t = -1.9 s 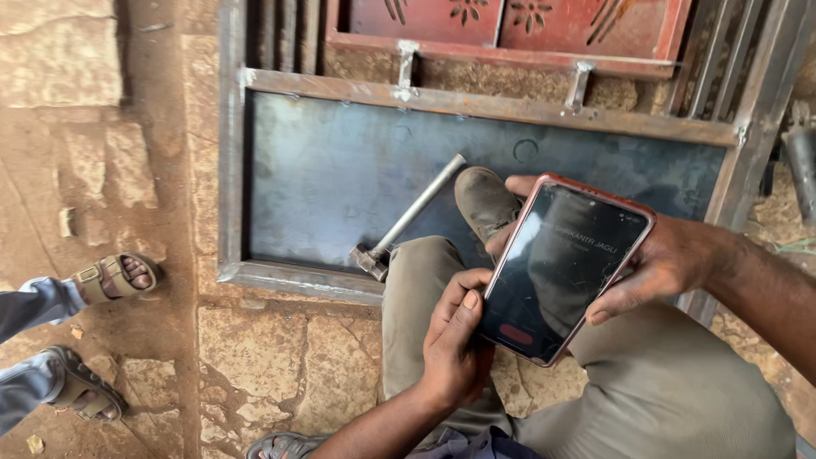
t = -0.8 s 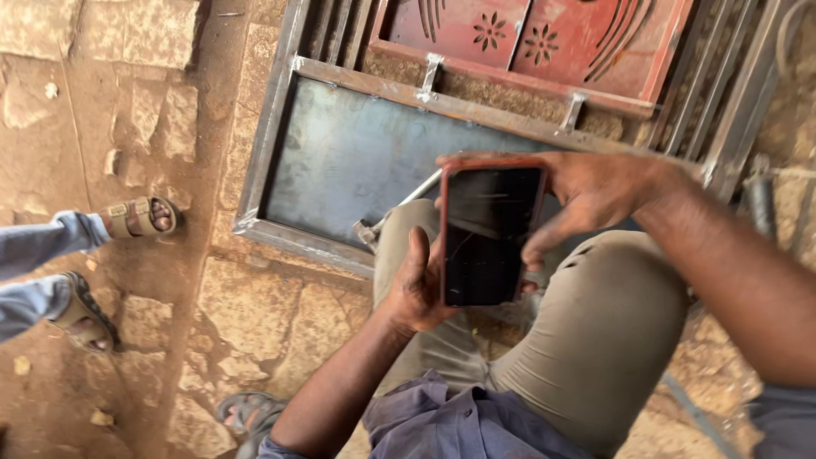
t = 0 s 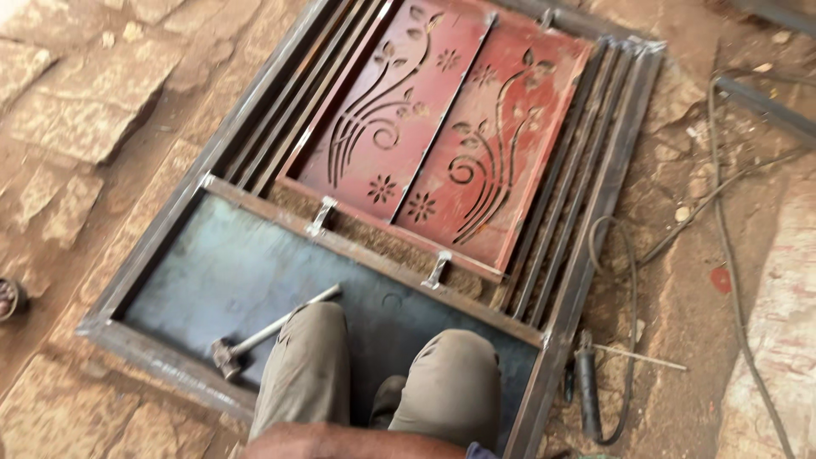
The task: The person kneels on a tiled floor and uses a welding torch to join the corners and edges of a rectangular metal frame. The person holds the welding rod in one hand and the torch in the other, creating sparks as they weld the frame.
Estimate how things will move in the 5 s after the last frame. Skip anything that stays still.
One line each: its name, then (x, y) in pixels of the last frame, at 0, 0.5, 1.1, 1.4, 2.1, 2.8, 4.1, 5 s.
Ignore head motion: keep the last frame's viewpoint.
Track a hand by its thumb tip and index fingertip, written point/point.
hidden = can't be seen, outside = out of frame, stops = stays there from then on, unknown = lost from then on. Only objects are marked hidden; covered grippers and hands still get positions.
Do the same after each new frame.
smartphone in red case: (279, 420) outside outside outside hidden hidden hidden hidden
hammer with metal handle: (265, 334) (265, 334) (265, 334) (265, 334) (265, 334) (277, 319) (287, 253) (357, 277)
welding electrode holder with rod: (587, 382) (587, 382) (587, 382) (587, 382) (587, 382) (587, 382) (585, 439) (481, 418)
left hand: (261, 411)/(255, 380) outside/(241, 434) outside/(239, 451) outside outside/(255, 451) (208, 356)/(213, 335) (254, 302)/(260, 283) (355, 304)/(350, 285)
right hand: outside/(227, 458) outside outside outside outside (418, 299)/(402, 260) (564, 429)/(589, 423) (441, 429)/(478, 393)

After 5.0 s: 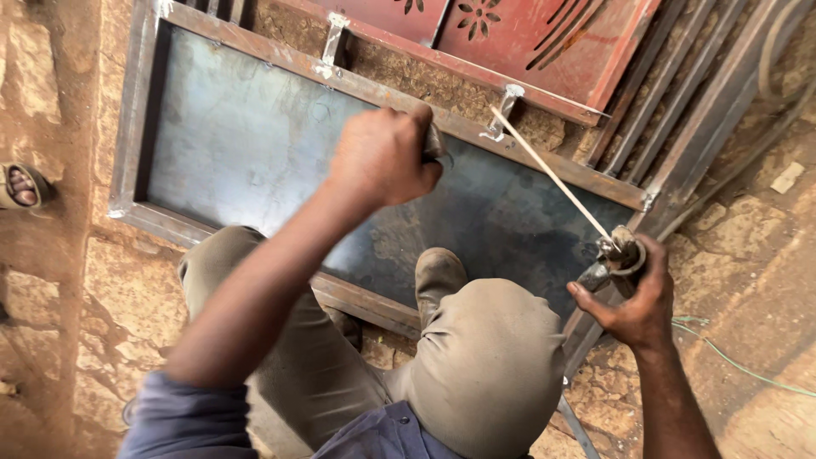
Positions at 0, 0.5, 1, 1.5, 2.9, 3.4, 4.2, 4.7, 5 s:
hammer with metal handle: (433, 144) (456, 153) (462, 149) (468, 150) (462, 142) (460, 141) (427, 139) (435, 137) (469, 141)
welding electrode holder with rod: (621, 256) (557, 270) (551, 265) (556, 273) (548, 255) (546, 244) (592, 255) (554, 254) (552, 243)
left hand: (428, 162)/(413, 133) (437, 180)/(427, 154) (446, 177)/(438, 149) (454, 171)/(452, 130) (451, 166)/(438, 141) (450, 162)/(439, 143) (414, 159)/(406, 136) (420, 153)/(409, 128) (452, 160)/(442, 141)
right hand: (574, 286)/(626, 238) (528, 302)/(560, 253) (524, 292)/(552, 248) (532, 294)/(545, 256) (522, 285)/(541, 232) (521, 277)/(542, 220) (552, 288)/(595, 238) (526, 283)/(555, 234) (521, 274)/(549, 226)

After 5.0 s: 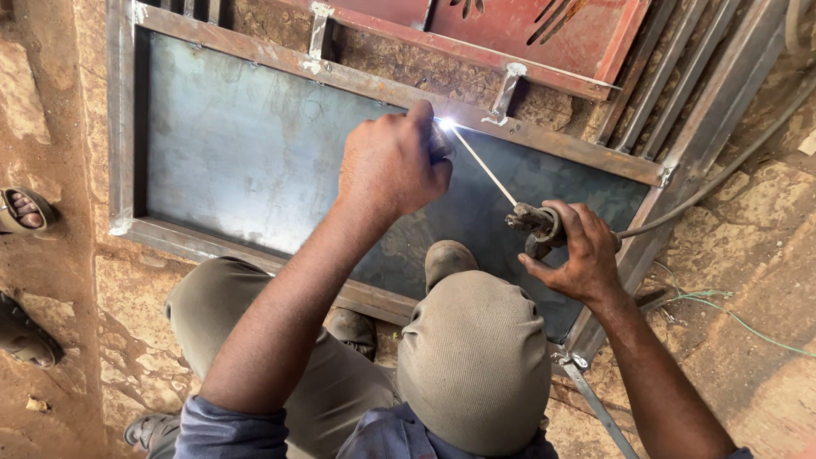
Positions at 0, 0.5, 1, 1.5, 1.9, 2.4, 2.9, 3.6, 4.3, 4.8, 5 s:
hammer with metal handle: (437, 143) (447, 145) (442, 143) (413, 133) (410, 135) (412, 129) (513, 157) (522, 210) (502, 199) stops
welding electrode holder with rod: (549, 227) (551, 230) (546, 231) (710, 211) (729, 254) (642, 258) (627, 274) (602, 279) (591, 281) stops
left hand: (432, 155)/(418, 136) (441, 152)/(425, 139) (437, 147)/(421, 130) (408, 150)/(391, 132) (403, 149)/(389, 126) (407, 144)/(397, 125) (502, 170)/(500, 143) (513, 213)/(521, 187) (484, 228)/(483, 207) (487, 219)/(492, 194) (487, 222)/(500, 187)
right hand: (524, 258)/(546, 206) (526, 261)/(545, 206) (524, 261)/(540, 207) (729, 210)/(728, 185) (729, 246)/(743, 228) (597, 276)/(668, 230) (580, 296)/(649, 250) (563, 300)/(625, 259) (557, 301)/(606, 262) (558, 292)/(597, 257) (557, 293)/(593, 255)

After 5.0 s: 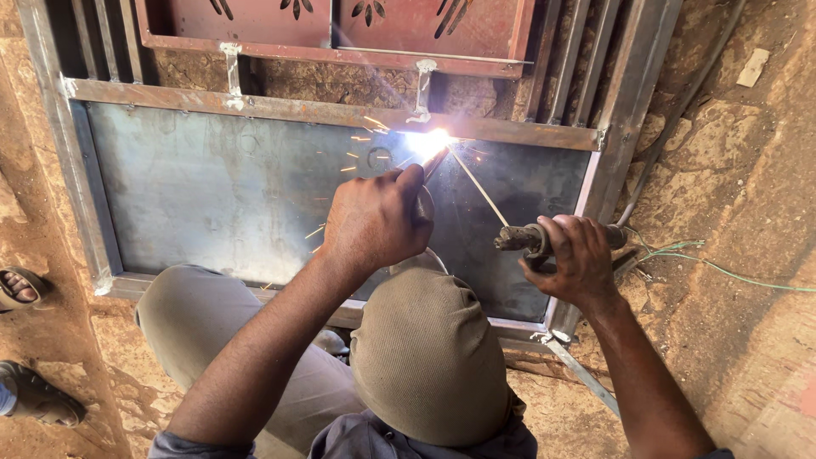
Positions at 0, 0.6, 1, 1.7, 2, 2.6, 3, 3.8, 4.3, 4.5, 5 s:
hammer with metal handle: (425, 185) (426, 181) (424, 180) (425, 178) (422, 181) (383, 129) (359, 147) (362, 156) (365, 151) (381, 153) (421, 140)
welding electrode holder with rod: (544, 240) (544, 236) (542, 236) (540, 236) (535, 236) (547, 156) (554, 141) (545, 172) (594, 219) (621, 248) (608, 240)
left hand: (413, 214)/(417, 177) (414, 199)/(410, 177) (416, 202)/(412, 170) (414, 195)/(410, 164) (412, 192)/(405, 170) (382, 149)/(368, 132) (362, 167)/(354, 156) (358, 174)/(355, 142) (353, 164)/(345, 154) (369, 165)/(357, 162) (414, 136)/(401, 136)
right hand: (522, 262)/(543, 219) (521, 260)/(539, 216) (519, 261)/(537, 217) (518, 260)/(534, 216) (515, 259)/(532, 214) (516, 168)/(555, 124) (582, 111)/(568, 107) (577, 144)/(549, 143) (547, 233)/(622, 198) (571, 253)/(655, 224) (562, 251)/(655, 231)

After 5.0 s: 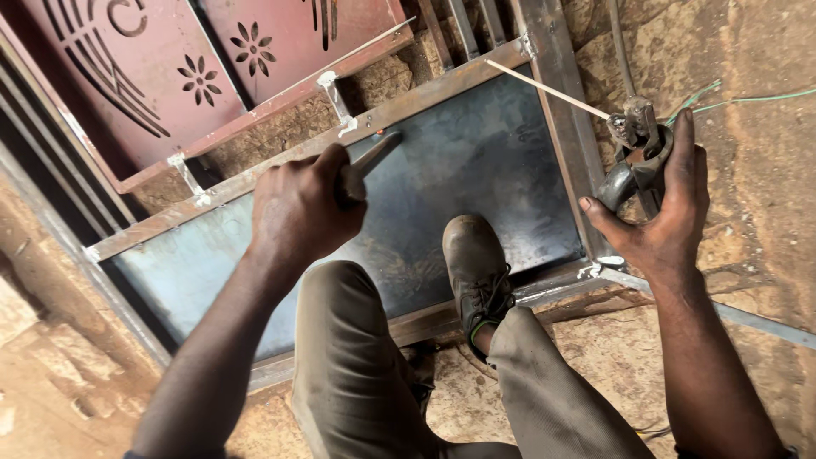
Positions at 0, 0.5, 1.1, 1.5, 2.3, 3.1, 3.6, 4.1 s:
hammer with metal handle: (361, 170) (414, 153) (412, 154) (406, 151) (397, 151) stops
welding electrode holder with rod: (635, 162) (590, 190) (561, 191) (567, 190) (562, 177) (559, 170) (555, 167) (543, 168)
left hand: (351, 171)/(339, 177) (401, 165)/(391, 166) (402, 175)/(393, 159) (398, 170)/(385, 157) (384, 152)/(375, 155) (380, 158)/(371, 160) (380, 156)/(372, 160) (380, 150)/(373, 162)
right hand: (587, 198)/(689, 126) (555, 218)/(617, 142) (537, 229)/(570, 166) (543, 218)/(548, 178) (539, 213)/(542, 164) (537, 207)/(543, 151) (535, 205)/(538, 151) (523, 208)/(533, 148)

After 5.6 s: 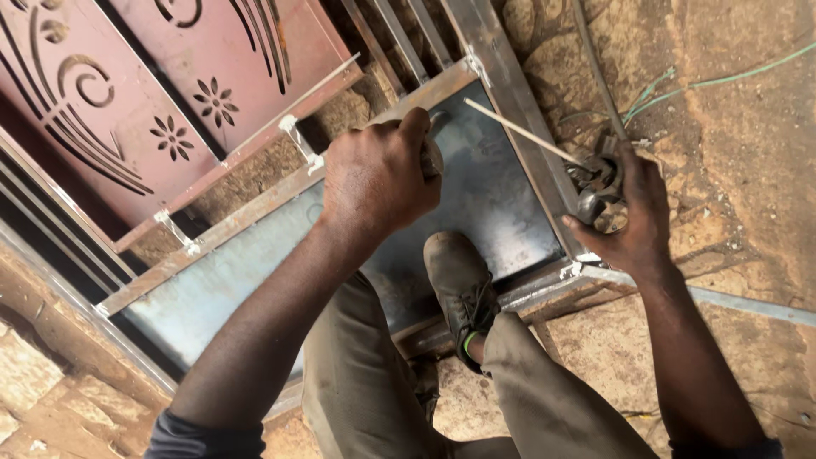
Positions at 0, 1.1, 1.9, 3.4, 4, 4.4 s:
hammer with metal handle: (431, 147) (430, 151) (426, 150) (429, 139) (437, 144) (461, 133)
welding electrode holder with rod: (599, 181) (586, 167) (581, 168) (580, 189) (616, 231) (589, 238)
left hand: (415, 160)/(413, 127) (415, 160)/(411, 140) (418, 151)/(412, 142) (414, 146)/(409, 137) (428, 153)/(418, 132) (449, 138)/(445, 109)
right hand: (565, 219)/(623, 147) (559, 192)/(603, 127) (553, 194)/(590, 130) (555, 209)/(593, 154) (576, 255)/(654, 204) (543, 263)/(628, 209)

